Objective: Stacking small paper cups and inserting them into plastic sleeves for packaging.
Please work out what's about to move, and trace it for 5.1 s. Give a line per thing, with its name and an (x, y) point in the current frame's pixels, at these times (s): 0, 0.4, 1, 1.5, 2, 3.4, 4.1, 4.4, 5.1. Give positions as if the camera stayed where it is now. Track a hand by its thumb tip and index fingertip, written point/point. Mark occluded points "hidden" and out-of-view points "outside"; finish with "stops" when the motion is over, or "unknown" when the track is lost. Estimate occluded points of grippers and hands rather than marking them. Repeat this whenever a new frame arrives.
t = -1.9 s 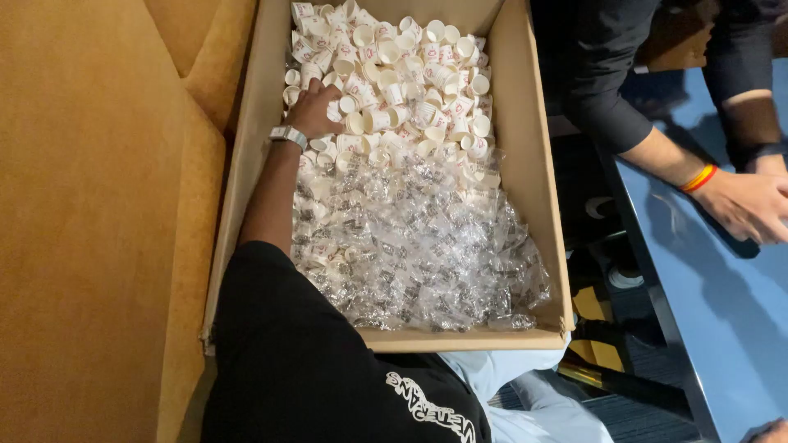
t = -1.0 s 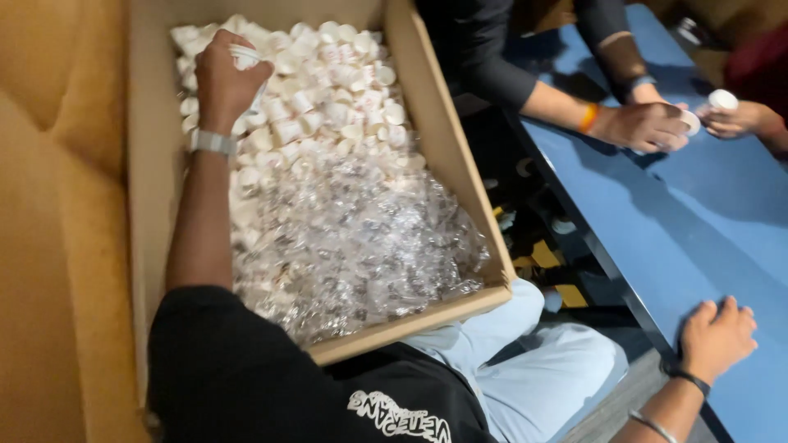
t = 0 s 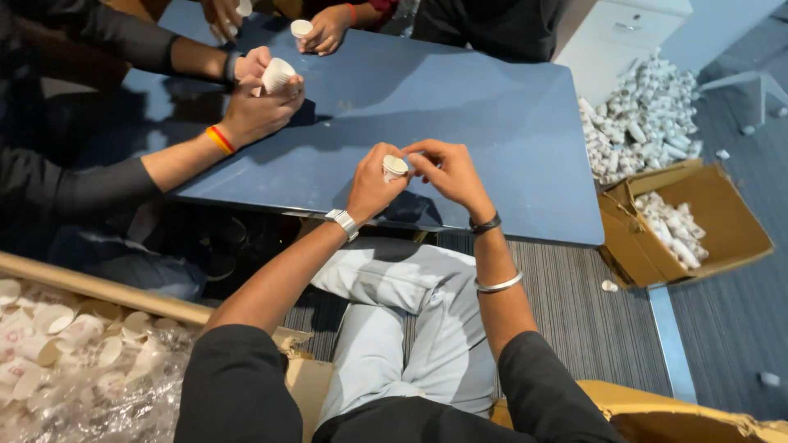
white paper cup: hidden hidden hidden hidden hidden hidden (414, 168) (413, 168) (443, 145)
left hand: (412, 175)/(399, 160) (417, 174)/(404, 155) (422, 172)/(406, 158) (417, 174)/(406, 157) (416, 172)/(403, 165) (415, 178)/(412, 150) (421, 181)/(414, 156) (421, 181)/(414, 157) (423, 186)/(412, 149)
right hand: (417, 155)/(410, 151) (404, 177)/(407, 171) (447, 158)/(448, 154) (413, 170)/(417, 160) (457, 149)/(457, 141) (438, 156)/(437, 149) (450, 159)/(446, 151) (439, 164)/(437, 153) (448, 165)/(442, 151)

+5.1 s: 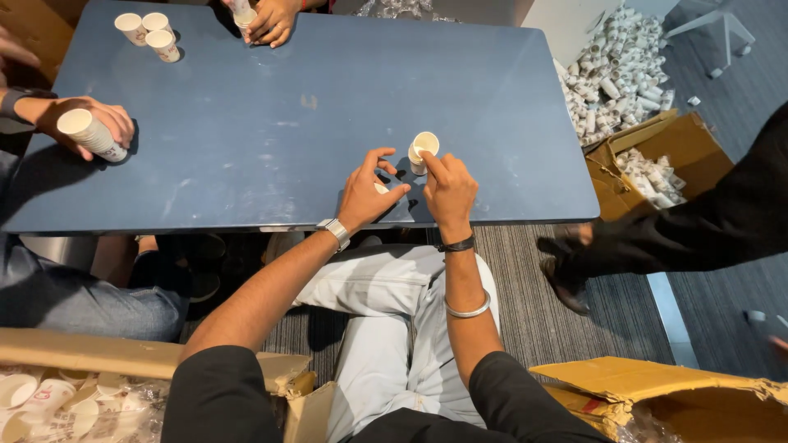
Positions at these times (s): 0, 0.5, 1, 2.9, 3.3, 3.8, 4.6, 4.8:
short stack of paper cups: (382, 188) (376, 187) (405, 157) hidden hidden hidden hidden hidden
bunch of paper cups: hidden hidden hidden hidden outside outside outside (98, 245)
left hand: (407, 191)/(391, 152) (396, 175)/(374, 139) (361, 148)/(364, 133) outside outside outside outside (87, 239)/(56, 188)
right hand: (430, 166)/(423, 152) (416, 169)/(412, 157) (412, 168)/(412, 162) (400, 133)/(397, 141) (375, 169)/(366, 158) (379, 176)/(369, 163) (393, 177)/(381, 164) (383, 177)/(377, 167)

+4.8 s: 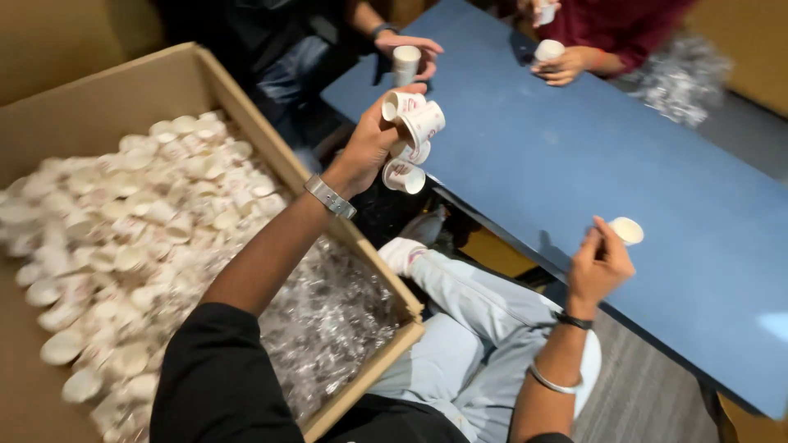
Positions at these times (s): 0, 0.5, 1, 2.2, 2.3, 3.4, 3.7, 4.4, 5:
bunch of paper cups: (411, 133) (564, 186) (566, 187) hidden hidden hidden hidden hidden hidden
white paper cup: hidden (550, 218) (551, 223) (590, 227) (591, 228) (684, 231) (668, 225) (650, 234) (658, 236)
white paper cup: hidden hidden hidden (565, 217) (565, 217) (594, 223) (592, 216) (596, 218) (703, 221)
white paper cup: hidden hidden (595, 179) (595, 191) (604, 196) stops
white paper cup: hidden hidden (554, 170) (547, 181) (546, 183) (566, 189) (566, 189) (566, 189) hidden
left hand: (417, 125)/(420, 86) (570, 185)/(569, 159) (568, 186)/(558, 157) (573, 181)/(552, 184) (571, 180)/(549, 182) (596, 242)/(613, 212) (603, 236)/(610, 207) (605, 234)/(607, 209) (596, 228)/(600, 191)
right hand: (596, 229)/(597, 218) (545, 228)/(577, 209) (540, 227)/(563, 210) (583, 228)/(603, 226) (583, 228)/(602, 226) (682, 243)/(688, 242) (672, 238)/(675, 232) (650, 244)/(656, 235) (711, 237)/(718, 233)

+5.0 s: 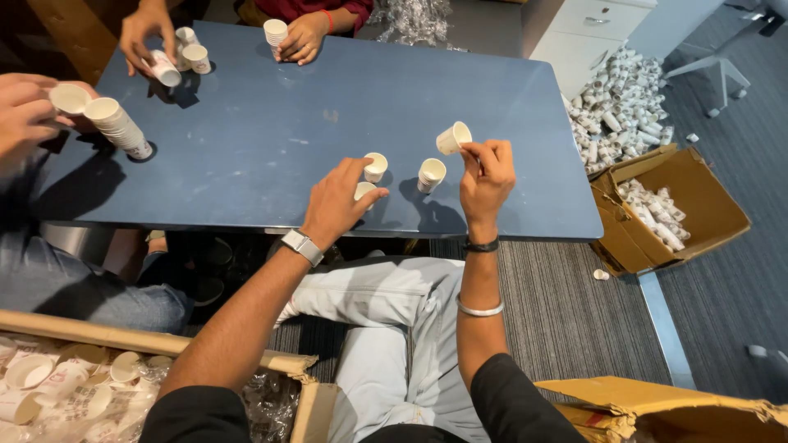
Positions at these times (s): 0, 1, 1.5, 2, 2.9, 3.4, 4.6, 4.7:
white paper cup: (453, 138) (423, 168) (423, 166) hidden hidden hidden hidden hidden
white paper cup: (364, 194) (361, 196) (379, 180) (429, 155) (423, 164) hidden hidden hidden
white paper cup: hidden (343, 187) (343, 189) (345, 189) (373, 166) (419, 150) (426, 167) (426, 167)
left hand: (387, 193)/(369, 157) (363, 215)/(347, 166) (349, 207)/(347, 172) (344, 201)/(347, 174) (372, 179)/(359, 160) (382, 181)/(371, 157) (360, 169)/(342, 153) (370, 184)/(347, 153)
right hand: (465, 148)/(466, 143) (420, 174)/(416, 161) (387, 187)/(386, 181) (436, 162)/(436, 156) (393, 182)/(390, 177) (438, 157)/(438, 157) (379, 178)/(379, 173) (380, 178)/(380, 171)

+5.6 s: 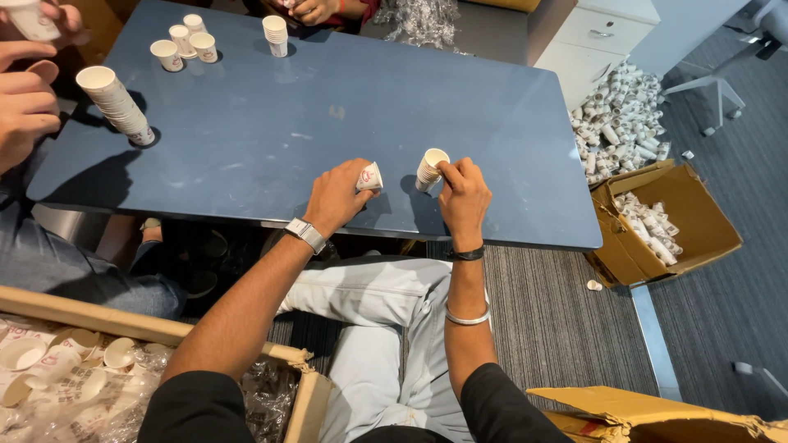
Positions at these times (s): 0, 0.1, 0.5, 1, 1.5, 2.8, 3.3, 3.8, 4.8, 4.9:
white paper cup: (369, 177) (369, 178) (379, 180) (440, 152) (434, 160) hidden hidden hidden hidden hidden
bunch of paper cups: hidden hidden hidden hidden hidden hidden outside outside (409, 156) (401, 163)
left hand: (378, 193)/(368, 173) (380, 192)/(368, 175) (392, 197)/(379, 174) (395, 198)/(381, 162) (395, 197)/(380, 164) outside outside outside (418, 136)/(426, 139) (414, 147)/(421, 147)
right hand: (448, 171)/(442, 165) (446, 176)/(440, 168) (400, 188)/(402, 176) (452, 164)/(450, 155) (417, 176)/(434, 142) unknown

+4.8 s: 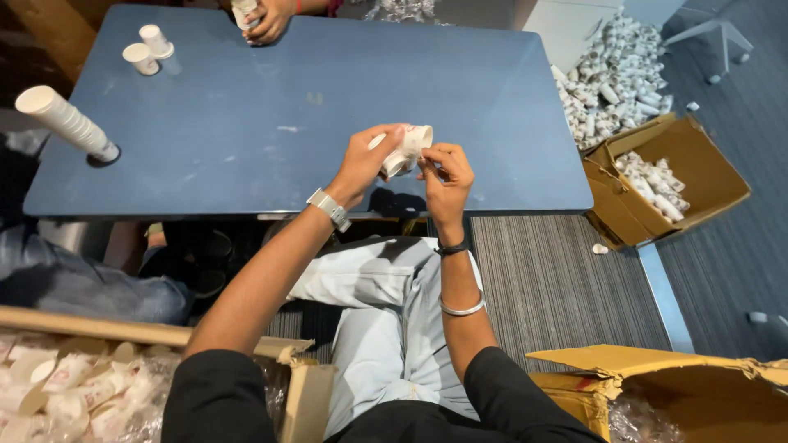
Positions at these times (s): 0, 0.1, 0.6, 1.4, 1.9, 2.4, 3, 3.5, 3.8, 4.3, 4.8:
bunch of paper cups: (394, 153) (387, 160) (350, 146) (356, 164) (357, 162) (360, 165) (374, 173) (372, 167) stops
white paper cup: (419, 139) (413, 139) (430, 107) (414, 131) hidden hidden hidden hidden hidden hidden hidden
white paper cup: hidden hidden (360, 128) (374, 145) (421, 113) (413, 130) (413, 130) (413, 130) hidden hidden hidden
white paper cup: hidden hidden hidden hidden hidden hidden hidden (386, 153) (421, 116) (414, 135) (413, 132)
left hand: (400, 131)/(410, 132) (397, 143)/(406, 141) (355, 130)/(356, 138) (364, 147)/(370, 148) (376, 165)/(354, 134) (383, 175)/(358, 135) (387, 188)/(376, 132) (389, 175)/(380, 157) (391, 176)/(380, 160) (392, 177)/(383, 161) (384, 171)/(379, 153)
right hand: (421, 157)/(421, 150) (419, 159)/(420, 152) (441, 120)/(440, 109) (381, 155)/(385, 146) (436, 128)/(431, 115) (396, 144)/(406, 115) (375, 180)/(376, 173) (396, 160)/(396, 157) (429, 128)/(429, 123) (428, 142)/(420, 136) (379, 162)/(379, 157)

